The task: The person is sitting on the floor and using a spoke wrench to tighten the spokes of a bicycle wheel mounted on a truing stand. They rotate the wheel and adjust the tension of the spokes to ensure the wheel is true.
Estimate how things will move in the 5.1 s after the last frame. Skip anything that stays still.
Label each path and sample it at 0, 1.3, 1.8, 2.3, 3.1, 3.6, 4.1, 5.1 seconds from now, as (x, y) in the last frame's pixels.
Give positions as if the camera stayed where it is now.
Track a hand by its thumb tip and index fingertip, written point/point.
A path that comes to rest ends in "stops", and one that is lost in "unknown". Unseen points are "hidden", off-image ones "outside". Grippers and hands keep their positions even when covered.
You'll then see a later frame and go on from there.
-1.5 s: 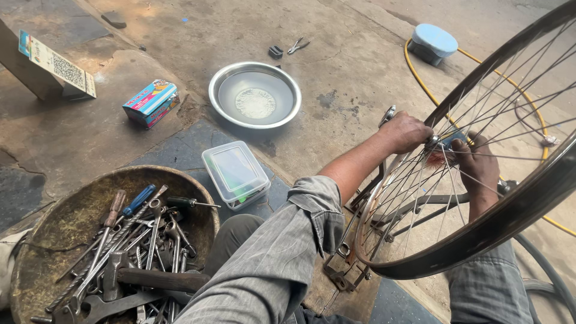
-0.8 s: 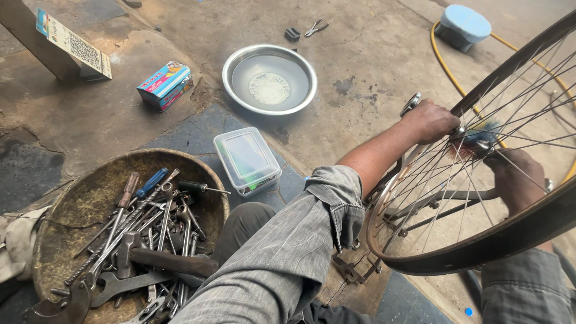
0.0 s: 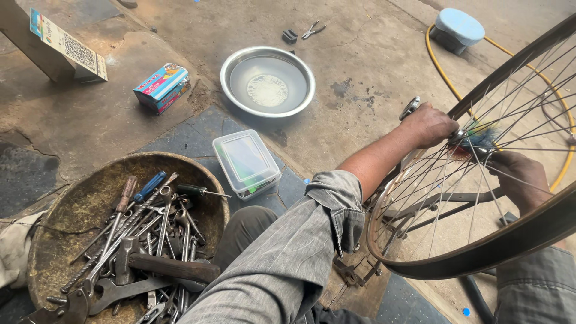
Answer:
spoked bicycle wheel: (475, 142) (497, 203) (492, 220) (451, 198) stops
right hand: (488, 160)/(486, 156) (449, 255)/(430, 242) (412, 257)/(404, 254) (371, 241)/(371, 233) (363, 226)/(368, 220) (361, 229)/(366, 226) stops

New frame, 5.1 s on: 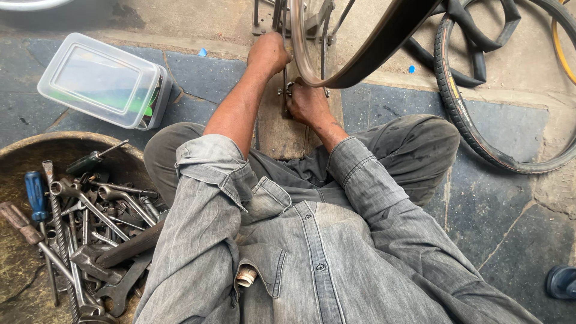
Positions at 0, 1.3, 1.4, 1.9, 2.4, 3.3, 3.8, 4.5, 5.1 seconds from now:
spoked bicycle wheel: (356, 31) (356, 31) (356, 31) (356, 31) (356, 31) (356, 31) (356, 31) (353, 41) (356, 43)
ring-shaped metal spoke wrench: (291, 89) (324, 115) (323, 115) (327, 128) (333, 132) (340, 111) (345, 106) hidden hidden
right hand: (291, 97)/(295, 94) (327, 118)/(323, 117) (326, 118)/(323, 117) (333, 122)/(326, 113) (337, 124)/(336, 116) (330, 120)/(336, 96) (347, 99)/(346, 91) (356, 83)/(358, 87) (340, 88)/(341, 84)

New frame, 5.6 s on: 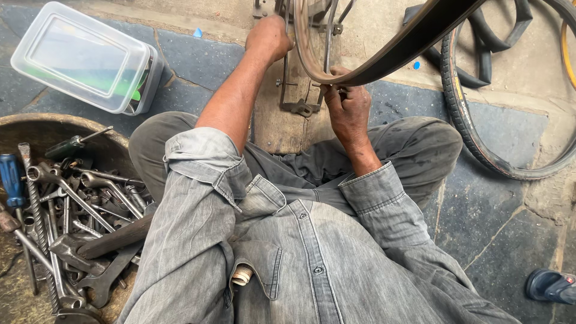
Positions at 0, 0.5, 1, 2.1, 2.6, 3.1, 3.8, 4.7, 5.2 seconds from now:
spoked bicycle wheel: (373, 31) (374, 30) (374, 26) (371, 14) (359, 21) (347, 25) outside outside outside
ring-shaped metal spoke wrench: (343, 93) hidden hidden hidden hidden hidden (351, 72) (322, 67) (305, 65)
left hand: (290, 44)/(281, 41) (290, 44)/(281, 41) (293, 43)/(281, 40) (282, 40)/(276, 33) (280, 37)/(275, 29) (285, 36)/(275, 27) (344, 19)/outside (321, 27)/outside (318, 32)/(313, 20)
right hand: (325, 84)/(333, 71) (327, 82)/(328, 74) (325, 82)/(325, 73) (350, 88)/(351, 80) (365, 83)/(367, 74) (431, 48)/(436, 28) (359, 67)/(357, 62) (306, 57)/(301, 48) (300, 64)/(304, 49)

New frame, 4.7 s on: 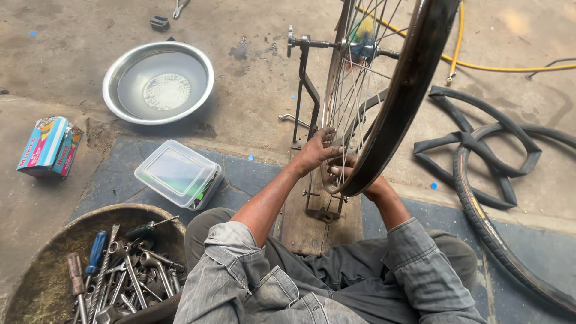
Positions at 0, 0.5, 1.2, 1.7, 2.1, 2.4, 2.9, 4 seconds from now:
spoked bicycle wheel: (369, 54) (370, 60) (374, 64) (372, 64) (378, 73) (373, 99) (341, 96) (332, 142)
ring-shaped metal spoke wrench: (348, 176) (334, 174) (339, 171) hidden hidden hidden hidden (334, 173)
left hand: (343, 149)/(331, 128) (342, 152)/(338, 145) (347, 153)/(347, 150) (344, 155)/(344, 151) (348, 155)/(346, 150) (347, 153)/(348, 151) (344, 151)/(347, 147) (343, 158)/(344, 153)
right hand: (333, 168)/(330, 162) (330, 173)/(333, 164) (338, 177)/(339, 170) (337, 172)/(339, 168) (342, 166)/(341, 164) (353, 160)/(343, 159) (350, 163)/(348, 162) (328, 178)/(337, 169)

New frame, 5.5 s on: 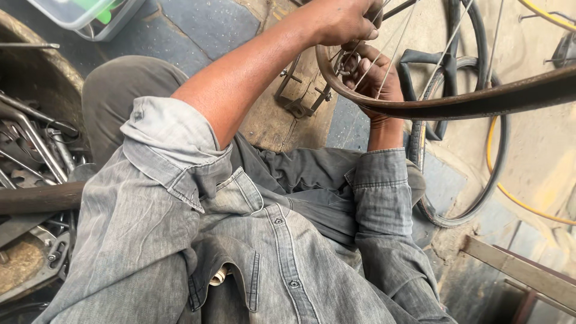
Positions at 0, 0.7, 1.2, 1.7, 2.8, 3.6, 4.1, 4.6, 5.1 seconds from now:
spoked bicycle wheel: (432, 50) (435, 52) (434, 40) (445, 38) (442, 32) (442, 39) (460, 25) outside (476, 2)
ring-shaped metal spoke wrench: (347, 63) (345, 59) (346, 62) (347, 72) (349, 58) (344, 63) (352, 58) (353, 48) (367, 47)
left hand: (376, 32)/(374, 25) (370, 31)/(367, 26) (358, 56)/(363, 47) (363, 75)/(355, 60) (367, 30)/(355, 24) (360, 42)/(349, 32) (359, 42)/(353, 33) (361, 34)/(356, 27) (390, 26)/outside
right hand: (362, 56)/(348, 46) (348, 59)/(345, 47) (380, 55)/(370, 50) (392, 47)/(384, 46) (363, 43)/(353, 35) (347, 61)/(351, 42) (340, 65)/(340, 55) (351, 54)/(346, 44) (374, 45)/(370, 35)

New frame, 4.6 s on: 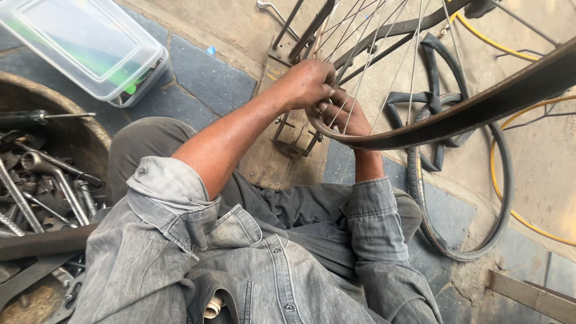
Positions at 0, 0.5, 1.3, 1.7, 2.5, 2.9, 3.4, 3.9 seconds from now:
spoked bicycle wheel: (432, 54) (416, 66) (402, 92) (403, 91) (404, 96) (414, 22) outside outside
ring-shaped metal spoke wrench: (326, 102) (338, 100) (325, 118) (326, 115) (324, 120) (328, 117) (323, 126) (353, 132)
left hand: (331, 91)/(327, 86) (352, 85)/(334, 62) (341, 89)/(332, 64) (341, 89)/(330, 63) (340, 91)/(330, 68) (338, 98)/(328, 74) (332, 110)/(332, 104) (347, 123)/(370, 126)
right hand: (324, 106)/(320, 98) (344, 99)/(340, 91) (325, 111)/(324, 104) (331, 110)/(329, 100) (329, 118)/(325, 106) (318, 129)/(316, 125) (327, 124)/(317, 114) (364, 143)/(351, 115)

